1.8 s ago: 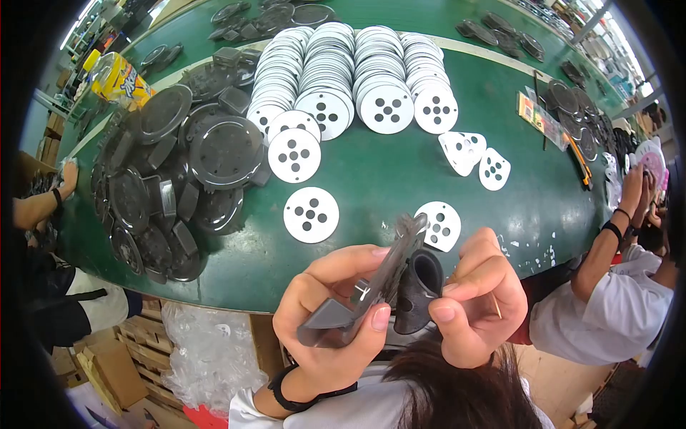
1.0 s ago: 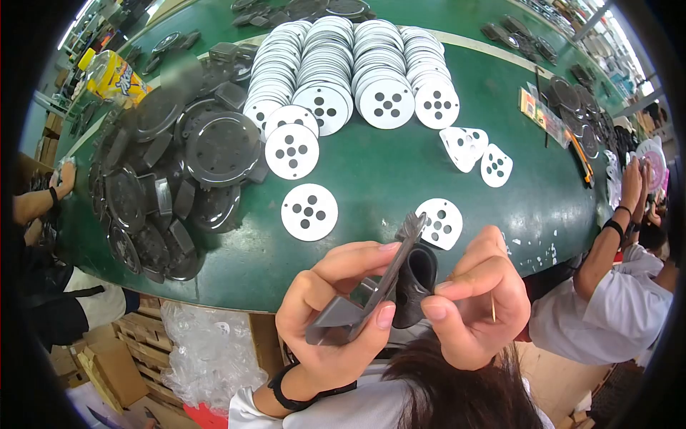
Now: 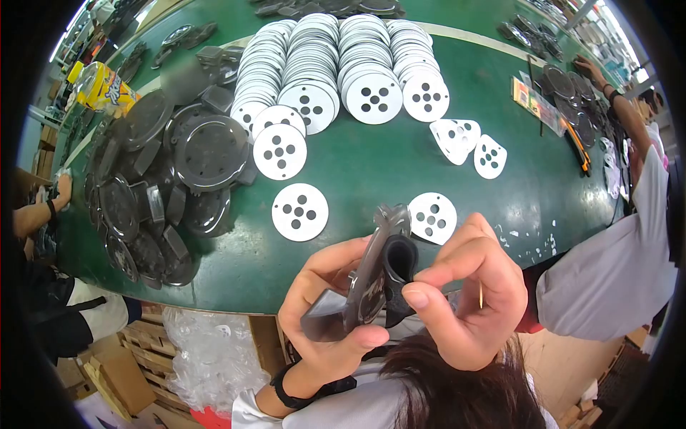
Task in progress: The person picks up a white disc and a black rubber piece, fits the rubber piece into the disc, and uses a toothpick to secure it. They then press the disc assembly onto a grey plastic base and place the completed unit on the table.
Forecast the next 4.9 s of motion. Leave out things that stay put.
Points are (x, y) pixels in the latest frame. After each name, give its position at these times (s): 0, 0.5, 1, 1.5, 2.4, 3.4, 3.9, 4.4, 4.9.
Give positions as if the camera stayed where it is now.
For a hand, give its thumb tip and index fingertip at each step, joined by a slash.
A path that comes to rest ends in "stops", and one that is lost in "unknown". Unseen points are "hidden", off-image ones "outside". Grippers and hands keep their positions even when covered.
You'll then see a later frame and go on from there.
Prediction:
grey translucent plastic base: (369, 273) (369, 270) (359, 264) (360, 266) (356, 161) outside stops
black rubber pad: (399, 277) (391, 270) (379, 273) (374, 281) (363, 163) outside stops
wooden toothpick: (481, 296) (466, 311) (488, 291) (491, 294) hidden hidden hidden (316, 148) (383, 243)
white disc with holes: (300, 211) (300, 211) (300, 211) (300, 211) (300, 211) (300, 211) (300, 211) (300, 211) (288, 251)
left hand: (389, 350)/(352, 265) (380, 314)/(350, 284) (346, 307)/(326, 283) (283, 305)/(331, 235) (278, 290)/(306, 220) unknown
right hand: (402, 284)/(429, 283) (388, 291)/(416, 288) (397, 267)/(426, 264) (409, 256)/(435, 262) (412, 159)/(434, 180) unknown

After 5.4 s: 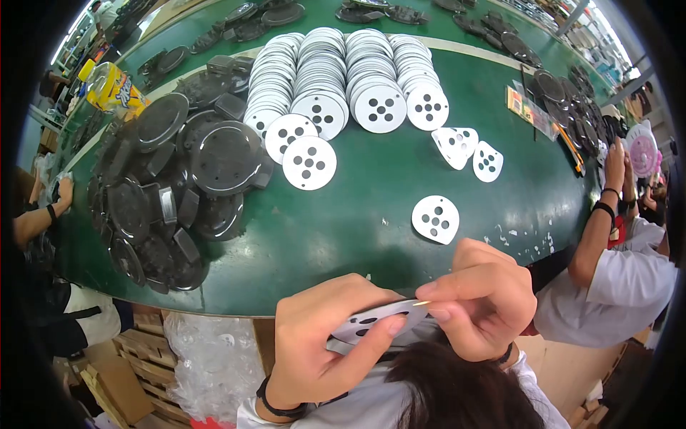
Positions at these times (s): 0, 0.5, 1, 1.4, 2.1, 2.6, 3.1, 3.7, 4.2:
wooden toothpick: (421, 304) (404, 298) (404, 311) (398, 322) (395, 315) (435, 314) (422, 313) (407, 311) (385, 322)
white disc with holes: (377, 322) (372, 328) (363, 321) (374, 329) (373, 327) (373, 326) (372, 325) (366, 310) (381, 282)
black rubber pad: hidden hidden (370, 312) (377, 319) (374, 319) (376, 317) (382, 305) (355, 283) (367, 268)
left hand: (395, 313)/(394, 296) (396, 319)/(384, 304) (373, 312)/(375, 297) (370, 317)/(384, 295) (373, 318)/(385, 299) (364, 322)/(376, 302) (374, 318)/(381, 299) (377, 333)/(376, 282) (333, 266)/(358, 262)
right hand: (420, 302)/(427, 290) (403, 301)/(410, 284) (399, 303)/(408, 289) (399, 314)/(403, 297) (415, 325)/(405, 293) (399, 321)/(397, 311) (378, 311)/(395, 298) (378, 301)/(387, 280) (388, 306)/(384, 295)

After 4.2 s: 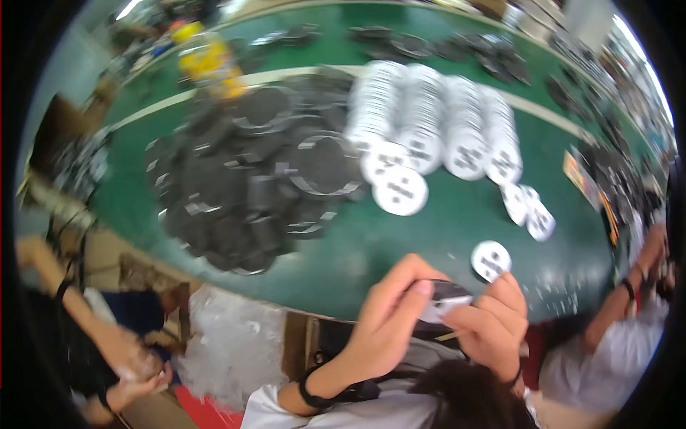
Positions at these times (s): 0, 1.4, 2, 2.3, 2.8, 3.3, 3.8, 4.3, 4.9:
wooden toothpick: (448, 337) hidden hidden hidden hidden hidden hidden (549, 308) (543, 291)
white disc with holes: (442, 306) (488, 259) stops
black rubber pad: (447, 291) (405, 296) (415, 307) (422, 308) (424, 336) (432, 319) (492, 326) (514, 316) (494, 317)
grey translucent plastic base: (323, 164) (323, 164) (323, 164) (323, 164) (323, 164) (323, 164) (328, 162) (324, 171) (443, 252)
left hand: (425, 283)/(441, 284) (393, 283)/(405, 282) (403, 301)/(409, 301) (409, 292)/(424, 294) (421, 315)/(438, 320) (375, 297)/(368, 225) (337, 196)/(315, 137) (312, 196)/(300, 160) (408, 251)/(420, 234)
right hand: (451, 325)/(455, 314) (493, 271)/(489, 262) (456, 277)/(428, 284) (456, 295)/(430, 270) (442, 371)/(415, 296) (432, 339)/(431, 296) (490, 343)/(504, 311) (510, 330)/(524, 310) (498, 325)/(512, 310)

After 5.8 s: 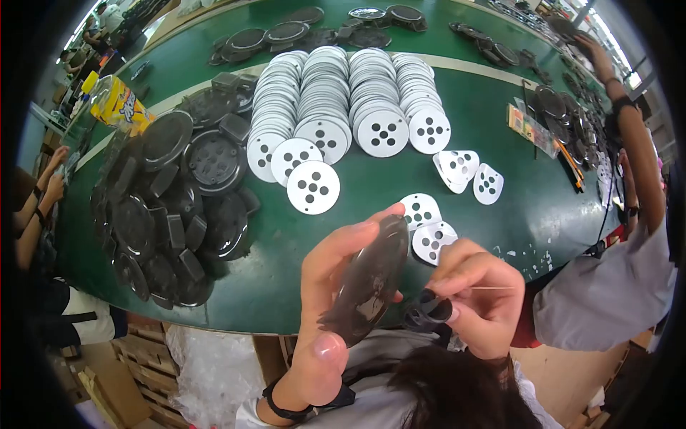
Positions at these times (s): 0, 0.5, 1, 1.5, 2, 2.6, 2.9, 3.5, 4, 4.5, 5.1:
wooden toothpick: (491, 289) (484, 291) hidden hidden hidden hidden (467, 275) hidden hidden hidden hidden
black rubber pad: (427, 311) (412, 311) (398, 309) (404, 308) (393, 316) (378, 321) (384, 316) outside stops
grey translucent plastic base: (368, 281) (353, 288) (365, 304) (365, 309) (377, 296) (371, 305) (380, 304) outside stops
small bunch of grey plastic bases: hidden hidden hidden hidden hidden hidden (370, 13) (370, 13) (370, 13) (397, 6) (414, 15)
left hand: (328, 336)/(353, 207) (296, 385)/(341, 226) (258, 355)/(380, 236) (292, 400)/(400, 247) (251, 344)/(390, 238) (352, 361)/(382, 237) (396, 341)/(377, 238) (282, 288)/(320, 250) (330, 302)/(337, 302) (299, 276)/(312, 286) (301, 277)/(312, 287)
right hand: (435, 314)/(435, 286) (423, 311)/(431, 292) (412, 312)/(415, 309) (416, 316)/(418, 313) (403, 326)/(413, 287) (377, 354)/(389, 288) (404, 329)/(412, 240) outside/(386, 19) (412, 12)/outside (421, 42)/(418, 15) (433, 36)/(437, 22)

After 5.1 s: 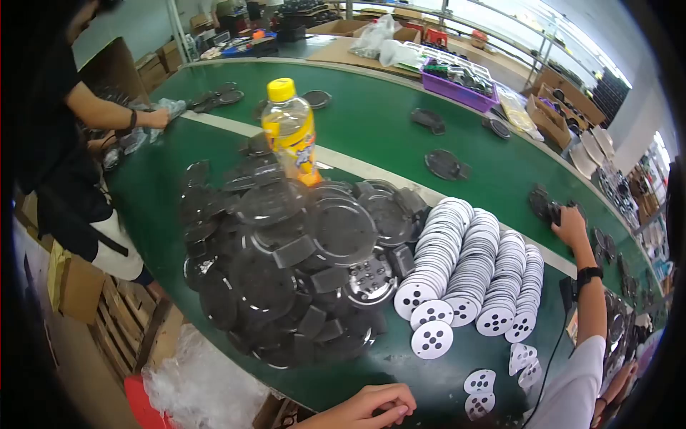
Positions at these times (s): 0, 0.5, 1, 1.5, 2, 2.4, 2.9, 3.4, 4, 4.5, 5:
small bunch of grey plastic bases: (557, 213) (399, 366) (187, 234) (207, 233) (201, 226) stops
grey translucent plastic base: (445, 164) (445, 164) (445, 164) (490, 187) (469, 189) (246, 190) (246, 157) (246, 157) (246, 157) (246, 157) hidden
bunch of grey plastic bases: hidden hidden (315, 114) (315, 114) (315, 114) (315, 114) (315, 114) (372, 130) (393, 143) (278, 32) (203, 177)
left hand: (408, 406)/(409, 412) (340, 397)/(370, 362) (172, 241)/(168, 222) (187, 254)/(186, 230) (157, 274)/(168, 249) (187, 306)/(180, 284) (212, 288)/(191, 256) (209, 300)/(195, 265) (211, 295)/(201, 264) (224, 292)/(195, 247) (219, 290)/(193, 247)
right hand: (555, 225)/(564, 212) (460, 362)/(433, 345) (502, 255)/(512, 207) (492, 208)/(501, 185) (479, 225)/(479, 185) (210, 247)/(213, 192) (285, 136)/(307, 133) (365, 143)/(383, 108) (385, 143)/(395, 138) (247, 20)/(289, 23) (187, 165)/(222, 141)

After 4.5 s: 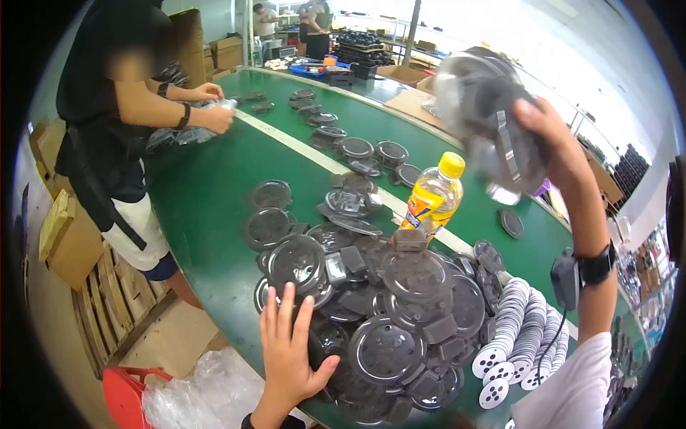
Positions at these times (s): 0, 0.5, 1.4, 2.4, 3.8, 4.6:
bunch of grey plastic bases: (491, 120) (296, 209) (281, 206) stops
grey translucent plastic base: (510, 223) (510, 223) (537, 244) (277, 249) (285, 274) (285, 274)
grey translucent plastic base: hidden hidden (587, 272) hidden (494, 198) (274, 229)
left hand: (344, 354)/(309, 301) (342, 352)/(308, 301) (318, 379)/(285, 325) (291, 362)/(224, 312) (191, 264)/(198, 257) (198, 278)/(183, 252)
right hand: (511, 113)/(489, 110) (306, 199)/(347, 183) (535, 240)/(544, 238) (281, 230)/(301, 226) (495, 200)/(497, 194) (351, 214)/(344, 165)

